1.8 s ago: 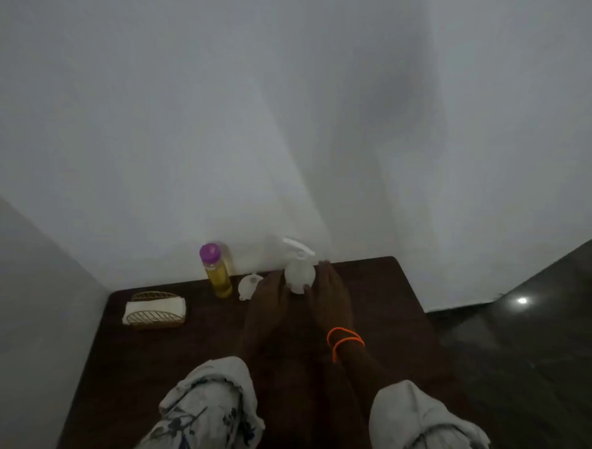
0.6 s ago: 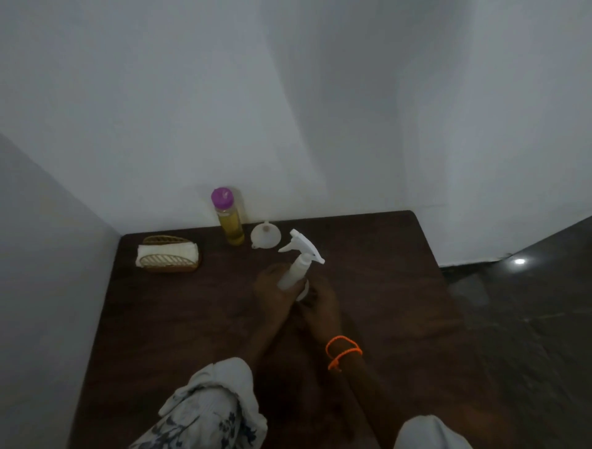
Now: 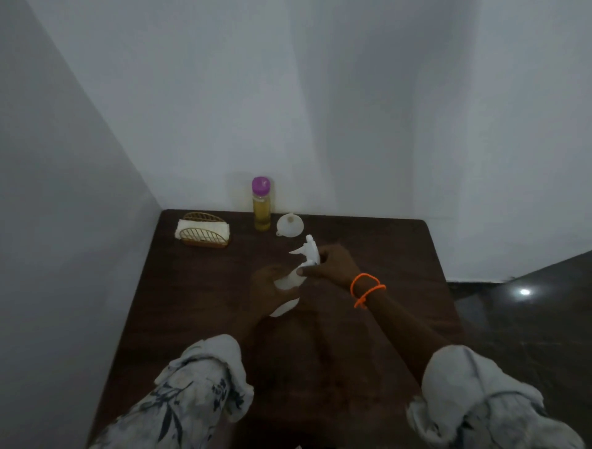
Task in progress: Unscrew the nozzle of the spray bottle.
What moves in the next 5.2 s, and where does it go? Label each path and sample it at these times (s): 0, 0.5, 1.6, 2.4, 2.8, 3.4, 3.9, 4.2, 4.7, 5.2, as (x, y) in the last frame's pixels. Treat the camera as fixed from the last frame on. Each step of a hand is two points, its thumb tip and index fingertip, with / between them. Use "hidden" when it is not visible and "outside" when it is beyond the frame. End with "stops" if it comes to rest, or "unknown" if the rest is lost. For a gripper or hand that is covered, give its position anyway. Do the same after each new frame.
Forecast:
translucent white spray bottle: (285, 293) (283, 297) (292, 299) (289, 293) (293, 292) (291, 289) (289, 279) (288, 277) (289, 280) (290, 286)
white spray nozzle with tube: (309, 251) (295, 265) (330, 281) (317, 258) (315, 265) (314, 263) (331, 243) (346, 231) (383, 224) (390, 262)
left hand: (299, 292)/(286, 271) (299, 290)/(286, 278) (313, 298)/(301, 278) (307, 289)/(296, 269) (311, 288)/(299, 267) (310, 286)/(300, 266) (306, 282)/(293, 261) (302, 284)/(291, 262) (297, 287)/(285, 266) (300, 292)/(285, 272)
right hand: (299, 273)/(306, 265) (303, 278)/(300, 265) (314, 289)/(326, 276) (304, 273)/(305, 252) (319, 267)/(305, 262) (319, 264)/(304, 262) (321, 253)/(337, 250) (334, 237)/(346, 235) (367, 223)/(371, 225) (382, 260)/(385, 253)

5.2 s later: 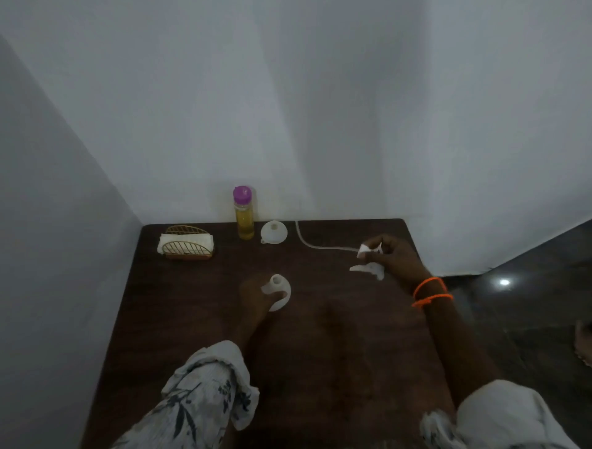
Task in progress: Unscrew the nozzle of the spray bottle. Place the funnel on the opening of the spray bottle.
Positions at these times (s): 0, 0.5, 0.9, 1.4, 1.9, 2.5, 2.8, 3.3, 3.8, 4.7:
translucent white spray bottle: (278, 293) (283, 302) (283, 304) (281, 304) (281, 309) stops
white spray nozzle with tube: (372, 260) (346, 323) (331, 337) (328, 334) (336, 344) stops
white plastic funnel: (274, 232) (274, 232) (274, 232) (274, 232) (274, 232) (275, 234) (281, 236) (288, 268) (289, 267) (287, 286)
left hand: (287, 296)/(271, 278) (294, 307)/(280, 289) (293, 309)/(279, 288) (288, 305)/(267, 284) (258, 249)/(251, 248) (265, 243)/(264, 244) (265, 242)/(265, 238) (268, 268)/(269, 265) (268, 269)/(269, 264) (267, 286)/(268, 283)
right hand: (363, 259)/(366, 252) (341, 332)/(348, 316) (324, 345)/(328, 331) (314, 328)/(322, 319) (295, 242)/(297, 238) (286, 231)/(287, 229) (297, 236)/(298, 236) (309, 270)/(310, 273) (310, 270)/(311, 271) (308, 289)/(308, 291)

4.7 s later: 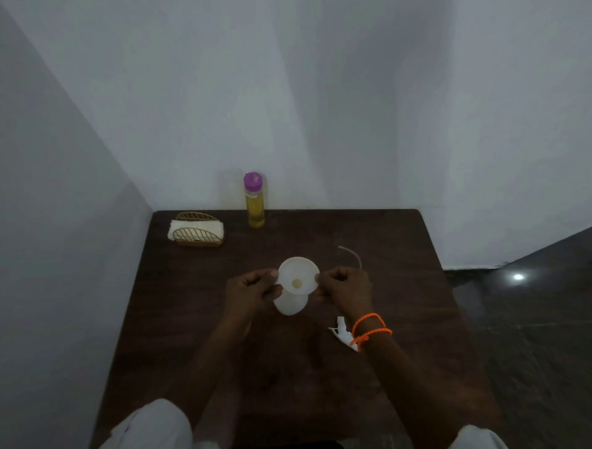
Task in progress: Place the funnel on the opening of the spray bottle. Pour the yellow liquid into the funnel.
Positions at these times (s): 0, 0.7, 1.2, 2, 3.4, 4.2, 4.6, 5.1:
tall clear bottle: (255, 208) (255, 208) (255, 208) (255, 208) (301, 200) (311, 202) stops
purple bottle cap: (253, 181) (253, 181) (253, 181) (253, 181) (289, 152) (308, 148) (306, 149) (300, 144)
left hand: (277, 275)/(279, 271) (277, 268)/(278, 263) (273, 277)/(273, 272) (254, 204)/(245, 199) (299, 160)/(286, 141) (313, 151)/(316, 124) (312, 138)/(315, 124) (324, 149)/(303, 124)
right hand: (319, 279)/(320, 281) (320, 272)/(321, 276) (313, 278)/(316, 281) (293, 226)/(298, 228) (291, 200)/(298, 175) (303, 203)/(310, 175) (298, 203)/(305, 177) (295, 200)/(305, 174)

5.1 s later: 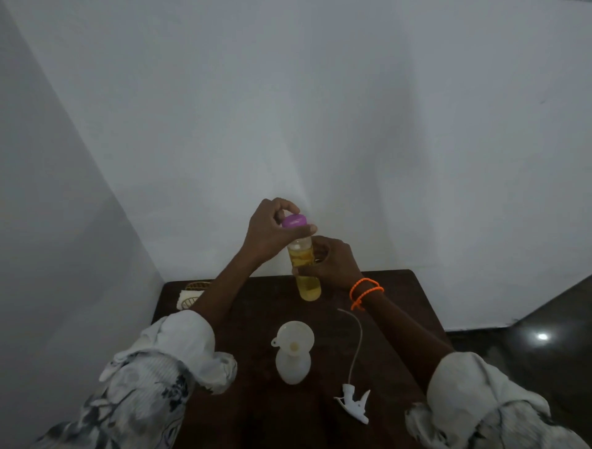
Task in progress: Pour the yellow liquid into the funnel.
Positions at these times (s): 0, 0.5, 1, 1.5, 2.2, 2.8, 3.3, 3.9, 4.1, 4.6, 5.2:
tall clear bottle: (304, 267) (303, 274) (304, 273) (303, 276) (302, 273) (312, 286) (327, 311) (330, 318) (329, 318) (335, 316) (337, 313)
purple bottle cap: (295, 224) (294, 236) (294, 234) (297, 233) (289, 226) (263, 262) (259, 310) (263, 324) stops
left hand: (314, 228)/(297, 209) (310, 221)/(299, 223) (302, 244)/(298, 222) (309, 240)/(310, 226) (297, 223)/(288, 223) (270, 259)/(264, 251) (269, 314)/(263, 299) (273, 328)/(266, 313) stops
right hand: (294, 269)/(301, 246) (293, 278)/(298, 253) (295, 277)/(300, 253) (294, 279)/(301, 258) (294, 281)/(300, 255) (307, 301)/(311, 276) (324, 328)/(321, 300) (334, 335)/(324, 303) (335, 334)/(325, 303) (337, 333)/(326, 307) (337, 328)/(325, 307)

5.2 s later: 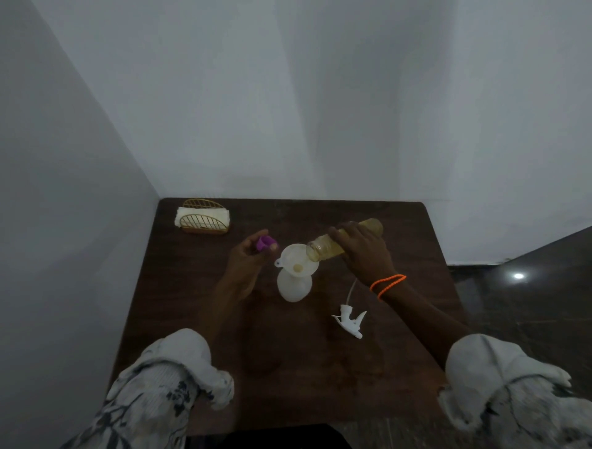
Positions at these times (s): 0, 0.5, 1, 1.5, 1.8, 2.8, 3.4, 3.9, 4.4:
tall clear bottle: (345, 240) (345, 239) (347, 235) (348, 233) (349, 233) (349, 231) (350, 228) (351, 224) (353, 224)
right hand: (344, 254)/(334, 232) (345, 251)/(333, 230) (350, 246)/(337, 228) (351, 246)/(337, 228) (351, 247)/(338, 227) (351, 246)/(339, 224) (350, 244)/(339, 221) (351, 238)/(340, 217) (351, 237)/(341, 216)

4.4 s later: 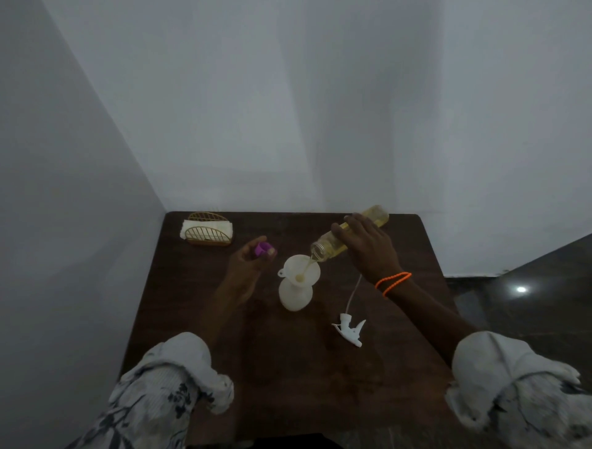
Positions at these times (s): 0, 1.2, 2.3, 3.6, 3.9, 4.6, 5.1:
tall clear bottle: (350, 233) (353, 230) (352, 228) (348, 225) (349, 224) (348, 227) (333, 239)
purple bottle cap: (263, 249) (263, 249) (262, 246) (261, 246) (260, 244) (257, 245) (267, 236)
left hand: (274, 255)/(268, 238) (275, 254)/(269, 238) (274, 252)/(268, 237) (271, 251)/(267, 236) (271, 250)/(267, 234) (270, 250)/(261, 237) (273, 239)/(270, 228)
right hand: (349, 246)/(338, 225) (353, 243)/(343, 222) (350, 243)/(341, 221) (346, 239)/(336, 217) (346, 240)/(337, 218) (348, 242)/(337, 221) (341, 258)/(333, 226)

